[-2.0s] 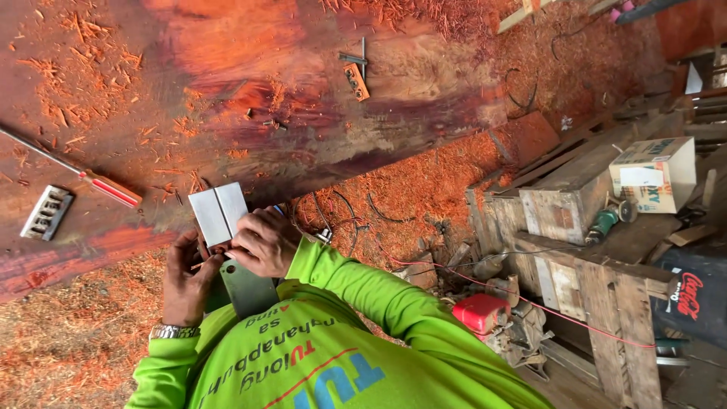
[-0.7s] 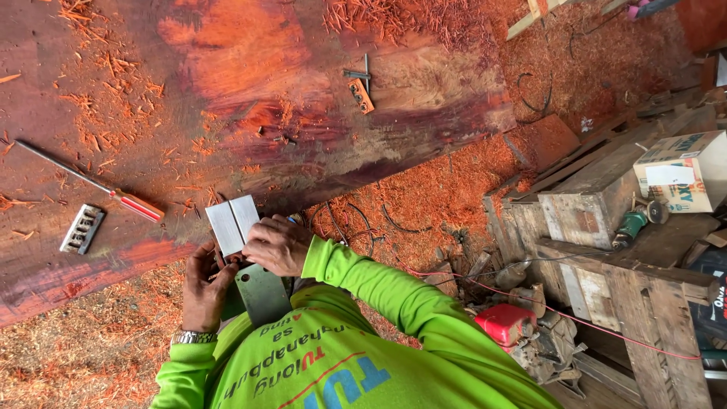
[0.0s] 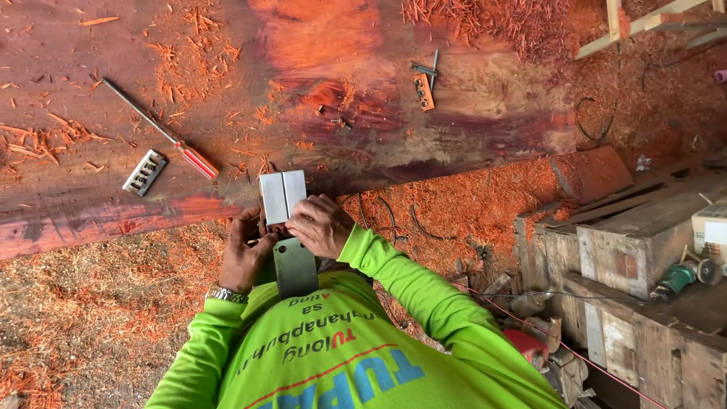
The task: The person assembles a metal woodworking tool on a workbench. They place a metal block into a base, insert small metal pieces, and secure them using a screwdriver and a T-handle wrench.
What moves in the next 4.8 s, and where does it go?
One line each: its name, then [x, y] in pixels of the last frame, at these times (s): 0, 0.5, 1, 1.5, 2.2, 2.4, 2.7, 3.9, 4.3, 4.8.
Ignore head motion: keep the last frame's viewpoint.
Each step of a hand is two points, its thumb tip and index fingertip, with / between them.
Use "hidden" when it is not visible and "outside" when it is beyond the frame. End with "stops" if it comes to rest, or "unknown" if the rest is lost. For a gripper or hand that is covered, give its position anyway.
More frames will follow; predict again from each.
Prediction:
green electric planer with silver sole: [289, 233] [290, 234] [291, 233] [292, 235] [292, 240] [291, 239] [293, 238] [295, 239] [308, 237] [308, 242]
T-handle socket wrench: [433, 68] [433, 68] [433, 68] [433, 68] [433, 68] [433, 68] [433, 68] [433, 68] [453, 66] [464, 62]
left hand: [275, 235]/[255, 209] [280, 235]/[260, 211] [282, 237]/[262, 210] [281, 237]/[260, 210] [264, 235]/[260, 233] [265, 238]/[266, 231] [268, 238]/[270, 238] [264, 230]/[244, 259] [276, 243]/[253, 209] [282, 242]/[257, 221]
right hand: [287, 228]/[294, 227] [290, 227]/[296, 227] [288, 227]/[296, 226] [290, 224]/[297, 227] [294, 228]/[302, 229] [295, 232]/[298, 231] [296, 229]/[302, 229] [420, 118]/[421, 114] [440, 65]/[447, 73] [469, 52]/[476, 56]

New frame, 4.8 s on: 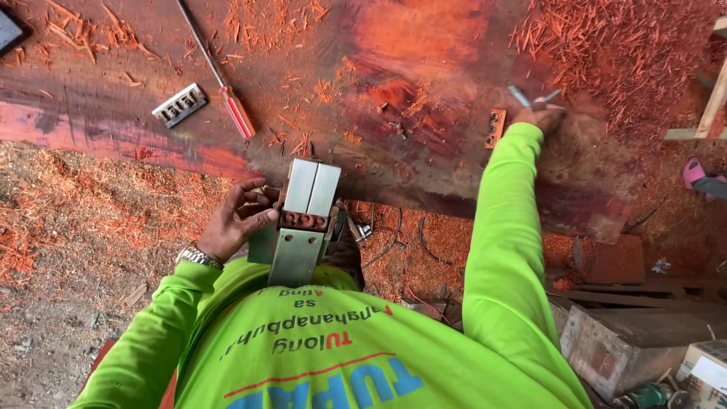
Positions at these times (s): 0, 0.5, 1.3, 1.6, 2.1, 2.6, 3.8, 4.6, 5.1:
T-handle socket wrench: [534, 102] [389, 200] [299, 236] [300, 231] [297, 233] [315, 232] [307, 222] [282, 239] [290, 216]
left hand: [277, 214]/[261, 179] [291, 226]/[281, 183] [306, 217]/[292, 181] [307, 217]/[292, 180] [305, 218]/[289, 180] [302, 215]/[285, 175] [293, 214]/[280, 169] stops
right hand: [543, 94]/[548, 101] [402, 200]/[410, 203] [316, 228]/[320, 230] [318, 228]/[322, 229] [317, 231]/[318, 236] [338, 224]/[332, 221] [324, 218]/[327, 215] [306, 215]/[296, 210] [308, 214]/[309, 212]

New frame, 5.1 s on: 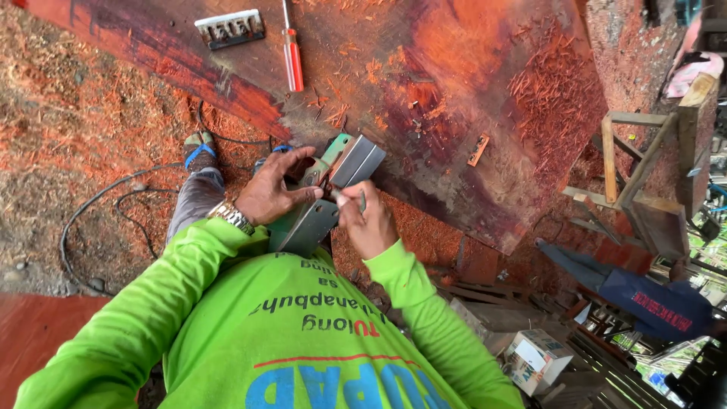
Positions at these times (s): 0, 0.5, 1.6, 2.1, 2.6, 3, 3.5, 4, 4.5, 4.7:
T-handle socket wrench: [342, 199] [336, 197] [353, 210] [342, 223] [326, 218] [331, 214] [358, 220] [346, 230] [363, 211] [359, 217]
right hand: [341, 197]/[338, 195] [340, 199]/[337, 194] [347, 195]/[348, 190] [337, 195]/[336, 195] [327, 198]/[330, 193] [328, 199]/[334, 198] [349, 202]/[346, 198] [340, 202]/[338, 194] [355, 198]/[355, 193] [346, 200]/[350, 200]

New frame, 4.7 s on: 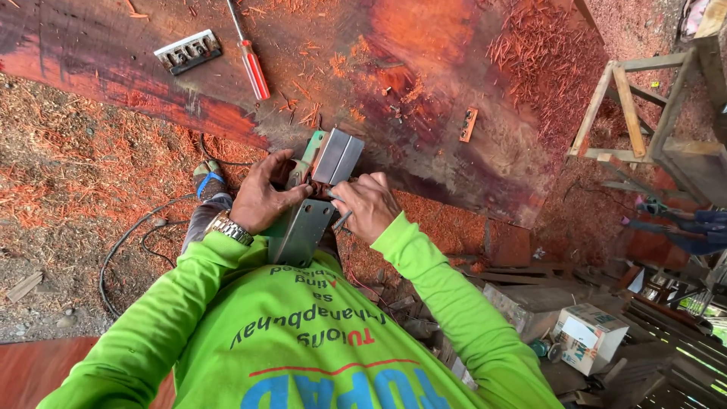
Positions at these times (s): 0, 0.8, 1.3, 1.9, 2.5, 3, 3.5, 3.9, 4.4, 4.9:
green electric planer with silver sole: [316, 197] [315, 201] [314, 200] [304, 194] [293, 189] [291, 186] [296, 178] [279, 172] [273, 185] [276, 185]
T-handle socket wrench: [342, 211] [330, 230] [322, 220] [411, 172] [410, 162] stops
rusty orange clamp plate with three holes: [468, 125] [468, 125] [468, 125] [468, 125] [468, 125] [468, 125] [468, 125] [468, 125] [453, 118] [452, 120]
left hand: [317, 192]/[298, 154] [316, 191]/[296, 151] [313, 187]/[292, 146] [314, 194]/[303, 146] [306, 179]/[290, 141] [321, 182]/[299, 138] [314, 167]/[284, 131] [298, 165]/[272, 121] [308, 181]/[265, 125] [297, 178]/[262, 124]
right hand: [334, 198]/[337, 197] [328, 194]/[331, 196] [327, 192]/[329, 189] [398, 175]/[421, 155] [348, 195]/[352, 169] [350, 189]/[351, 167] [355, 186]/[355, 162] [357, 176]/[354, 161] [447, 135]/[452, 132] [437, 128]/[454, 125]

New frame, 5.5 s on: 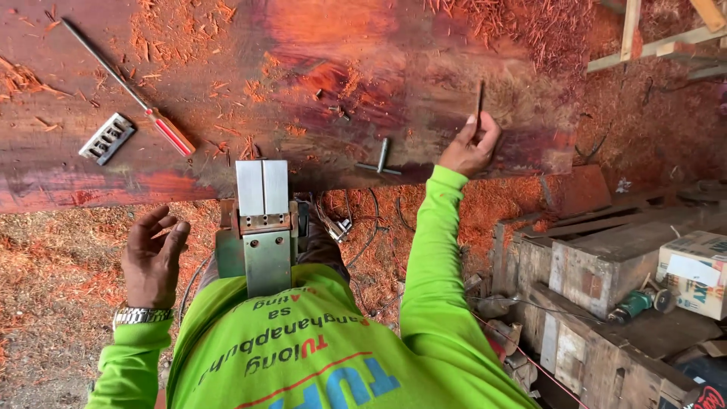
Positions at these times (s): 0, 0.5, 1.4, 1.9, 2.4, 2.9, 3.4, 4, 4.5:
rusty orange clamp plate with three holes: [479, 105] [411, 125] stops
silver slotted planer blade: [107, 139] [107, 139] [101, 146] [98, 141] [72, 159] [177, 249] [209, 251] [243, 265] [251, 248]
left hand: [187, 227]/[169, 210] [108, 197]/[76, 186] [104, 165]/[84, 169] [97, 178]/[92, 171] [81, 189]/[88, 184] [155, 241]/[167, 221] [59, 229]/[78, 194] [231, 290]/[232, 286] [230, 271]/[233, 262]
right hand: [469, 117]/[474, 114] [430, 130]/[444, 116] [187, 179]/[176, 166] [139, 140]/[139, 133] [124, 158]/[131, 154] [230, 225]/[237, 220] [248, 239]/[255, 236] [280, 263]/[287, 261] [287, 251]/[290, 249]

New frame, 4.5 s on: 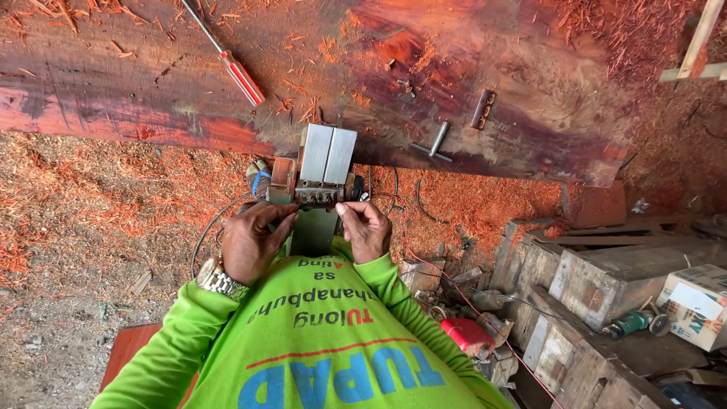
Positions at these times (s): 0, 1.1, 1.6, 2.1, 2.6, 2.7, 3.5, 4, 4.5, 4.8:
left hand: [294, 215]/[297, 207] [288, 213]/[300, 191] stops

